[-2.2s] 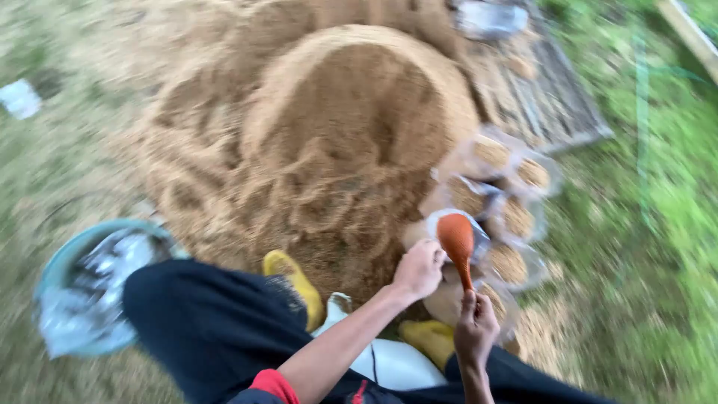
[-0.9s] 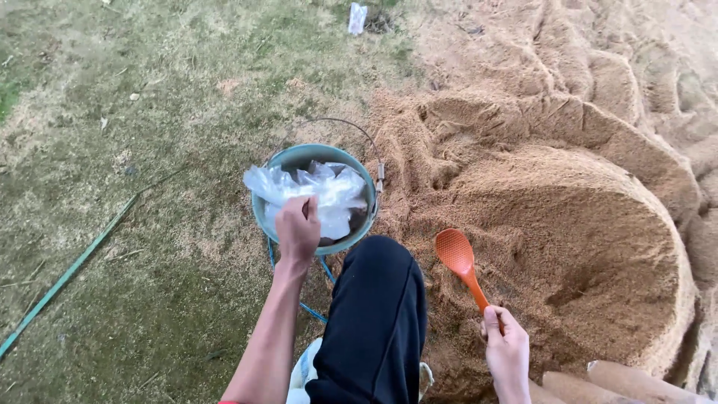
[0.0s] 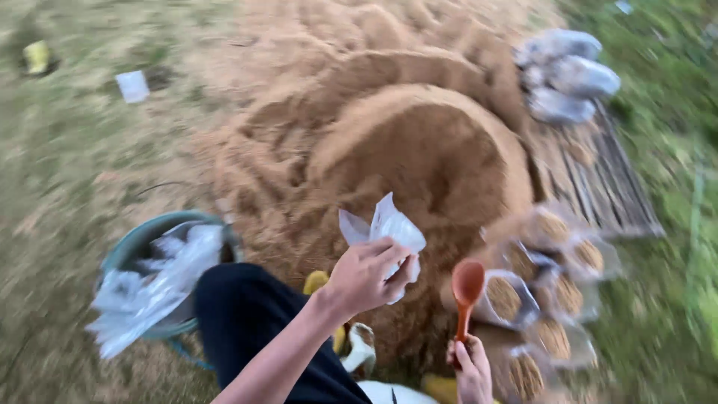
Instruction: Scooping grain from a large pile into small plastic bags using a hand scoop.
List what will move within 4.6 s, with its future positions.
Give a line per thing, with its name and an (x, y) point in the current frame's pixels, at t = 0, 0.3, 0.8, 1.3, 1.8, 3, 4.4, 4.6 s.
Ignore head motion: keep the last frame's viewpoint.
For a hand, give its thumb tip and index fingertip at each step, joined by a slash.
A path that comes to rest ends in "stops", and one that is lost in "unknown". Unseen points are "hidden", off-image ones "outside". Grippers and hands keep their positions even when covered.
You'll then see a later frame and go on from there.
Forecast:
orange plastic scoop: (467, 294) (461, 305) (454, 309) (459, 321) (501, 286) (426, 255) (489, 286) (448, 278)
clear plastic bag: (393, 241) (448, 319) (427, 329) (432, 334) (467, 292) (402, 265) (430, 315) (422, 304)
clear plastic bag: (365, 227) (409, 280) (412, 284) (417, 281) (362, 187) (219, 226) stops
bunch of crumpled clear plastic bags: (151, 290) (151, 290) (151, 290) (151, 290) (151, 290) (180, 278) (176, 267) (176, 267)
left hand: (409, 261)/(410, 258) (435, 319)/(444, 315) (428, 324)/(446, 317) (426, 316)/(447, 310) (342, 220)/(356, 225) (238, 274)/(232, 285) (426, 299)/(423, 292) (428, 293)/(419, 288)
right hand: (460, 347)/(458, 338) (448, 338)/(477, 318) (446, 330)/(437, 337) (442, 335)/(441, 345) (468, 299)/(468, 304) (411, 277)/(415, 281) (474, 308)/(466, 311) (432, 311)/(449, 303)

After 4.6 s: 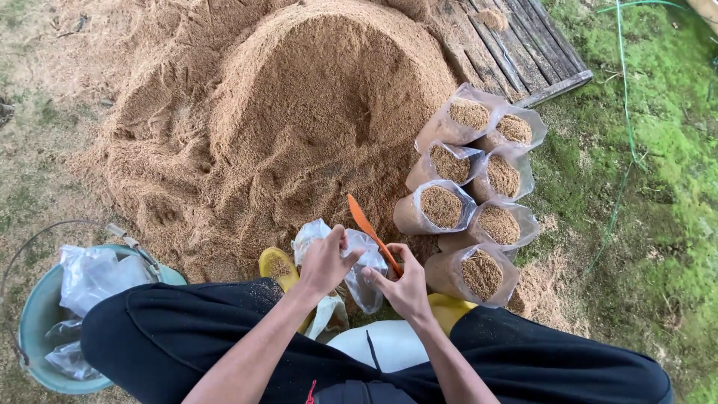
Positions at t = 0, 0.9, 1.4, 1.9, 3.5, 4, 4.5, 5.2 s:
orange plastic scoop: (368, 228) (387, 217) (363, 236) (361, 202) hidden (359, 72) (363, 137) (367, 235)
clear plastic bag: (353, 264) (363, 254) (361, 271) (287, 240) hidden hidden (261, 221) (286, 233)
left hand: (359, 249)/(348, 248) (325, 244)/(336, 226) (350, 252)/(343, 234) (282, 202)/(268, 207) unknown
right hand: (362, 269)/(380, 251) (394, 254)/(401, 253) (383, 262)/(386, 256) (377, 234)/(373, 235) (359, 93)/(352, 90) (370, 94)/(364, 89) (347, 197)/(338, 193) (375, 254)/(373, 252)

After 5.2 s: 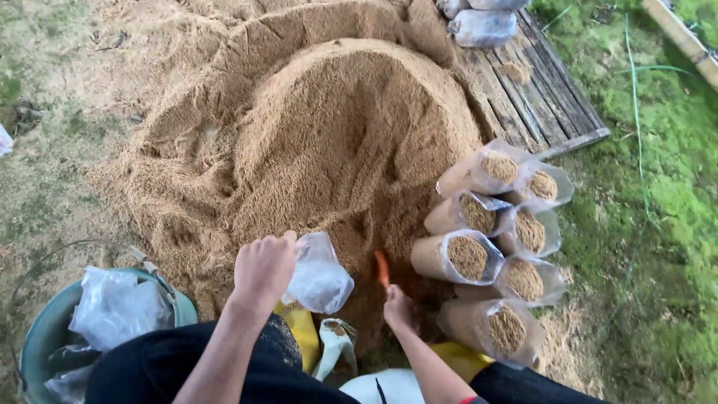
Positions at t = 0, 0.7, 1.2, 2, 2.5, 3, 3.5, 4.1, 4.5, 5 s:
orange plastic scoop: (383, 270) (377, 255) (392, 249) (373, 255) (374, 241) (358, 282) (374, 236) (381, 246) (342, 290) (374, 230)
clear plastic bag: (317, 275) (314, 281) (319, 270) (318, 269) (319, 265) (315, 259) (315, 256) (313, 248) (317, 249) (319, 255)
left hand: (294, 249)/(284, 254) (299, 252)/(299, 257) (298, 247)/(297, 250) (298, 236)/(299, 243) (300, 235)/(296, 252) (291, 236)/(288, 246) (295, 237)/(292, 246) (288, 237)/(289, 248) (285, 237)/(288, 244) (291, 242)/(294, 245)
right hand: (389, 291)/(387, 289) (400, 280)/(394, 280) (399, 282)/(398, 275) (390, 274)/(391, 271) (383, 272)/(382, 263) (367, 296)/(365, 290) (396, 257)/(393, 252) (389, 276)/(390, 266) (362, 306)/(359, 303) (396, 255)/(392, 253)

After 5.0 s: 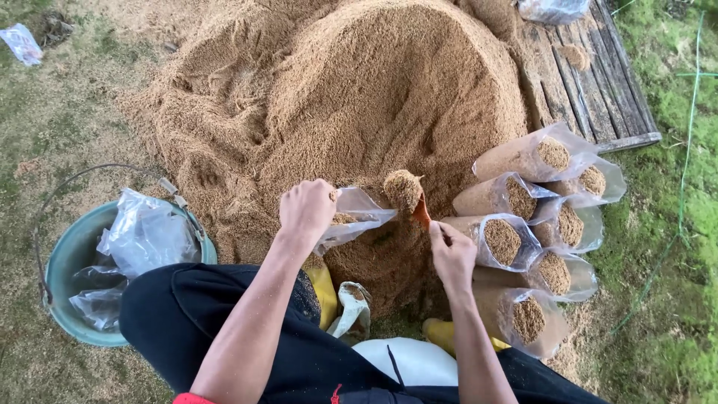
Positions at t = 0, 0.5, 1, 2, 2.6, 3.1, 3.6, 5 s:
orange plastic scoop: (413, 199) (410, 187) (369, 247) (350, 227) (410, 218) (386, 223) (415, 196) (415, 189)
clear plastic bag: (353, 217) (351, 215) (351, 213) (352, 214) (346, 219) (349, 201) (361, 215) (351, 207)
left hand: (327, 200)/(328, 204) (322, 206)/(327, 203) (319, 200)/(324, 200) (329, 194)/(334, 202) (313, 196)/(315, 199) (317, 191)/(321, 189) (336, 201)/(339, 202) (320, 197)/(327, 197)
right hand: (433, 226)/(428, 224) (420, 225)/(419, 214) (380, 265)/(377, 259) (390, 244)/(384, 238) (412, 247)/(410, 240) (406, 244)/(400, 242) (442, 225)/(437, 219) (437, 214)/(434, 216)

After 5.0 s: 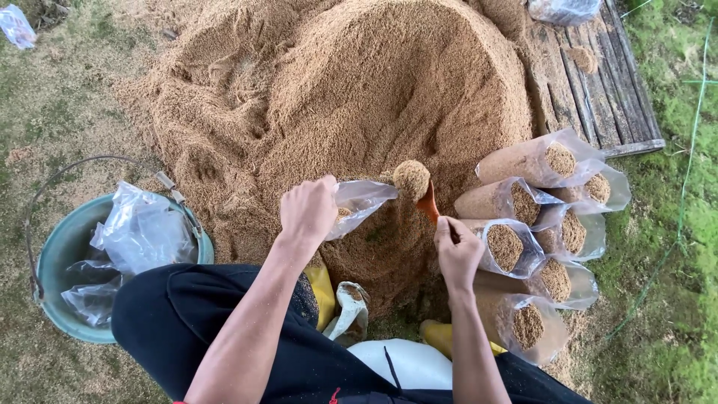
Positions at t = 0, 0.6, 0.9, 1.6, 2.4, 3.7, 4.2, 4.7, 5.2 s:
orange plastic scoop: (421, 191) (406, 214) (366, 252) (416, 183) (392, 209) (401, 202) (373, 210) (423, 196) (373, 230)
clear plastic bag: (355, 206) (356, 202) (357, 203) (353, 203) (368, 224) (355, 218) (356, 215) (351, 211) (361, 214)
left hand: (324, 195)/(331, 195) (328, 194)/(338, 189) (329, 198)/(336, 192) (337, 200)/(339, 195) (352, 209)/(357, 194) (325, 193)/(330, 185) (323, 198)/(322, 191) (317, 197)/(318, 186) (336, 198)/(345, 186)
right hand: (443, 217)/(438, 219) (408, 248)/(409, 239) (376, 270)/(372, 266) (436, 212)/(433, 210) (407, 231)/(405, 219) (423, 226)/(419, 225) (406, 237)/(401, 230) (419, 230)/(416, 226) (386, 244)/(381, 243)

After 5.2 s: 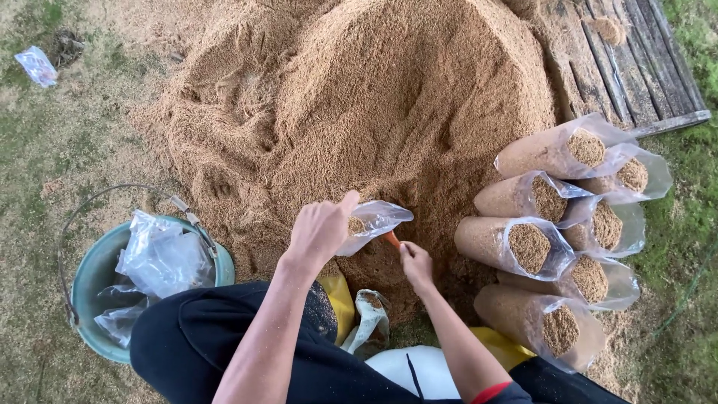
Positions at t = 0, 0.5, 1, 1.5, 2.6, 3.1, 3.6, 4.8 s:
orange plastic scoop: (387, 233) (422, 199) (381, 206) (408, 223) (392, 217) (418, 198) (383, 247) (416, 190)
clear plastic bag: (369, 224) (366, 228) (358, 233) (354, 210) (358, 222) (356, 214) stops
left hand: (342, 210)/(351, 196) (338, 220)/(352, 209) (330, 233)/(340, 191) (322, 233)/(337, 197) (328, 234)/(347, 194) (324, 233)/(333, 184) stops
right hand: (401, 247)/(396, 245) (447, 227)/(437, 224) (414, 241)/(407, 228) (413, 249)/(414, 244) (425, 230)/(425, 232) (438, 227)/(433, 225) (395, 263)/(391, 260) (432, 220)/(429, 217)

